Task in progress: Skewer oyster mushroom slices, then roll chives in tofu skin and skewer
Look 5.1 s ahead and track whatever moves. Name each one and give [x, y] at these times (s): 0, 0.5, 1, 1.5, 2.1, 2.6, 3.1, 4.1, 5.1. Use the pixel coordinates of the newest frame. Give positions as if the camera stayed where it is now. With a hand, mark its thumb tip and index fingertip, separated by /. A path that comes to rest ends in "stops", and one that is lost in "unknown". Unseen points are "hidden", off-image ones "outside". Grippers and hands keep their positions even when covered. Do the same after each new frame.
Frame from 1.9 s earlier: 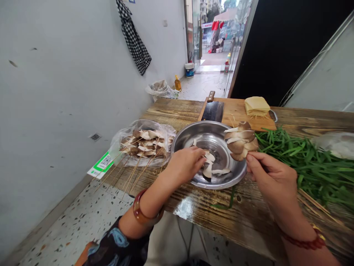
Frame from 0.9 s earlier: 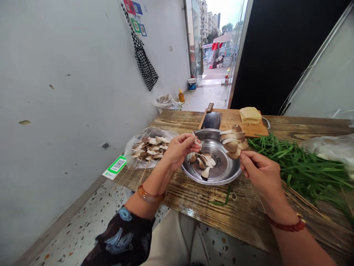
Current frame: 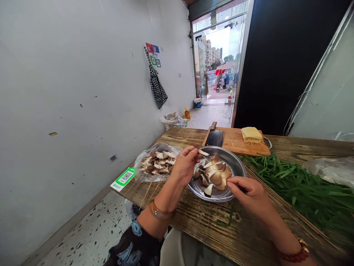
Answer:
bamboo skewer full of oyster mushrooms: [219, 174] [220, 172] [219, 173] [219, 173] [219, 173] [220, 172] [220, 172] [213, 169] [122, 176]
slim white mushroom slice: [203, 153] [207, 155] [204, 152] [202, 153] [203, 155] [209, 157] [213, 158] [201, 156] hidden
left hand: [200, 150]/[196, 150] [204, 156]/[201, 151] [202, 155]/[199, 153] [201, 155]/[198, 154] [204, 159]/[203, 158] [206, 155]/[209, 158] [215, 160]/[214, 164] [162, 160]/[170, 157] [138, 150]/[142, 152]
right hand: [229, 183]/[224, 188] [230, 182]/[225, 185] [229, 182]/[224, 186] [229, 183]/[224, 186] [229, 183]/[225, 186] [230, 182]/[226, 186] [229, 182]/[227, 189] [228, 198]/[225, 194] [124, 194]/[131, 196]

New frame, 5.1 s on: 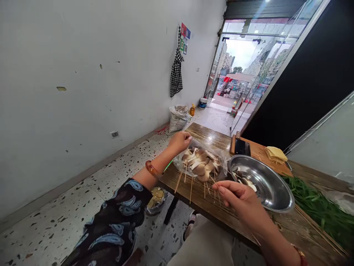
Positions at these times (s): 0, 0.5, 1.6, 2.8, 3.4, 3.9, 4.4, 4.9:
bamboo skewer full of oyster mushrooms: [200, 165] [193, 159] [192, 156] hidden hidden hidden hidden hidden
thin bamboo skewer: hidden hidden hidden hidden hidden hidden [320, 182] [301, 182]
right hand: [218, 185]/[212, 187] [199, 168]/[196, 171] [189, 162]/[189, 166] [273, 198]/[259, 195] [296, 200]/[293, 199] [299, 199]/[296, 201] [317, 190]/[308, 186] [306, 191]/[297, 188]

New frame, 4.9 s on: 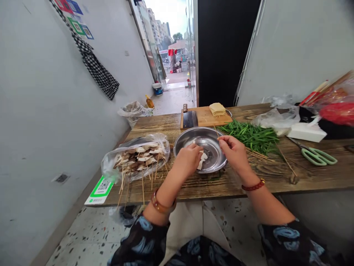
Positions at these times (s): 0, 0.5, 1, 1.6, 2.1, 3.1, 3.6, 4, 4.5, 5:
thin bamboo skewer: [217, 135] [228, 144] [212, 165] [208, 170] [212, 173] [238, 164] [237, 168] [221, 174] [216, 178] [210, 180]
brown-capped mushroom slice with white stem: hidden hidden [203, 150] [200, 154] [204, 161] [236, 164] [235, 166] [221, 173] [215, 176] [210, 178]
left hand: [202, 154]/[204, 152] [204, 152]/[205, 154] [204, 149]/[202, 148] [199, 158]/[195, 152] [206, 165]/[202, 160] [204, 167]/[204, 165] [205, 158]/[208, 156] [207, 151]/[206, 148] [203, 152]/[200, 150] [199, 154]/[197, 155]
right hand: [221, 142]/[218, 141] [234, 159]/[229, 157] [220, 180]/[213, 172] [220, 188]/[212, 178] [224, 189]/[215, 180] [244, 176]/[240, 170] [245, 179]/[239, 172] [232, 184]/[225, 178] [226, 189]/[219, 182] [220, 190]/[213, 184]

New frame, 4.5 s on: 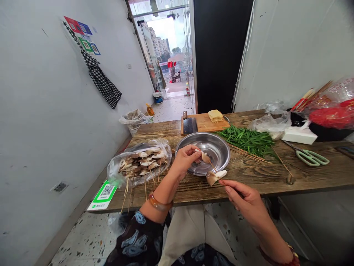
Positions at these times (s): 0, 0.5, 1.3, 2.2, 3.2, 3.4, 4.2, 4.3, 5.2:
thin bamboo skewer: [216, 178] [211, 180] [213, 181] [218, 175] [228, 181] [236, 180] [234, 166] [235, 166] [217, 186]
brown-capped mushroom slice with white stem: [215, 177] [211, 179] [213, 179] [217, 175] [225, 188] [234, 185] [232, 169] [232, 169] [213, 189]
long tan mushroom slice: [204, 157] [203, 158] [207, 158] [220, 166] [233, 178] [242, 173] [239, 162] [241, 161] [222, 178]
left hand: [203, 153]/[201, 153] [199, 156]/[198, 157] [203, 160]/[202, 160] [213, 165]/[215, 167] [229, 177]/[229, 183] [214, 159]/[218, 162] [204, 158]/[202, 158] [205, 157]/[203, 156] [203, 163]/[204, 160]
right hand: [226, 188]/[219, 182] [220, 189]/[213, 184] [222, 189]/[216, 184] [224, 186]/[218, 181] [235, 196]/[230, 190] [244, 192]/[240, 186] [239, 175]/[236, 171] [241, 176]/[237, 171] [227, 196]/[219, 190]

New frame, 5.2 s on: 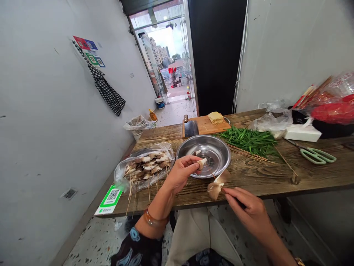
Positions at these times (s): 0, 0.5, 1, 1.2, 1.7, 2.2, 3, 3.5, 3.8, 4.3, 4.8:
thin bamboo skewer: [217, 187] [216, 187] [212, 186] [211, 185] [214, 185] [233, 166] [235, 170] [220, 183] [220, 183] [215, 186] [215, 186]
brown-capped mushroom slice with white stem: [214, 191] [212, 191] [208, 191] [207, 191] [210, 189] [231, 168] [232, 172] [216, 187] [216, 186] [212, 189] [213, 189]
long tan mushroom slice: [222, 179] [220, 179] [216, 178] [217, 177] [219, 178] [240, 161] [244, 164] [226, 176] [226, 175] [222, 178] [222, 178]
small pale mushroom piece: [202, 163] [200, 166] [202, 174] [206, 178] [210, 177] [231, 161] [232, 163] [215, 176] [215, 176] [211, 179] [211, 179]
small thin mushroom slice: hidden hidden hidden hidden hidden hidden [205, 151] [210, 154] [209, 158] [204, 160] [204, 162]
left hand: [202, 165]/[203, 162] [200, 168]/[201, 164] [203, 177]/[201, 176] [204, 181]/[204, 179] [209, 174]/[210, 177] [200, 159]/[203, 159] [206, 158]/[207, 151] [210, 152]/[208, 154] [208, 159]/[207, 160] [204, 162]/[203, 162] [204, 164]/[202, 164]
right hand: [228, 197]/[219, 191] [227, 197]/[218, 191] [222, 196]/[212, 190] [221, 195]/[212, 191] [223, 194]/[216, 190] [239, 175]/[236, 171] [242, 179]/[236, 175] [229, 193]/[222, 190] [228, 192]/[222, 188] [224, 195]/[218, 191] [224, 194]/[218, 191]

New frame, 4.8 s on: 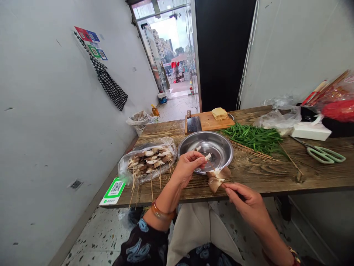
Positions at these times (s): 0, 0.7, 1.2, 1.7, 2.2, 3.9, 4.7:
thin bamboo skewer: [218, 181] [223, 183] [219, 183] [218, 183] [218, 184] hidden [196, 190]
brown-capped mushroom slice with white stem: [215, 184] [219, 187] [215, 187] [215, 188] [215, 189] hidden [193, 194]
long tan mushroom slice: [225, 174] [230, 176] [226, 176] [225, 177] [226, 177] hidden [201, 183]
small thin mushroom slice: [207, 157] [204, 156] [207, 161] [206, 156] [208, 158] [181, 171] [190, 176]
left hand: [207, 159]/[205, 160] [205, 158]/[204, 157] [207, 161]/[206, 157] [207, 159]/[207, 155] [207, 162]/[207, 159] [178, 178]/[179, 178] [185, 176]/[193, 178]

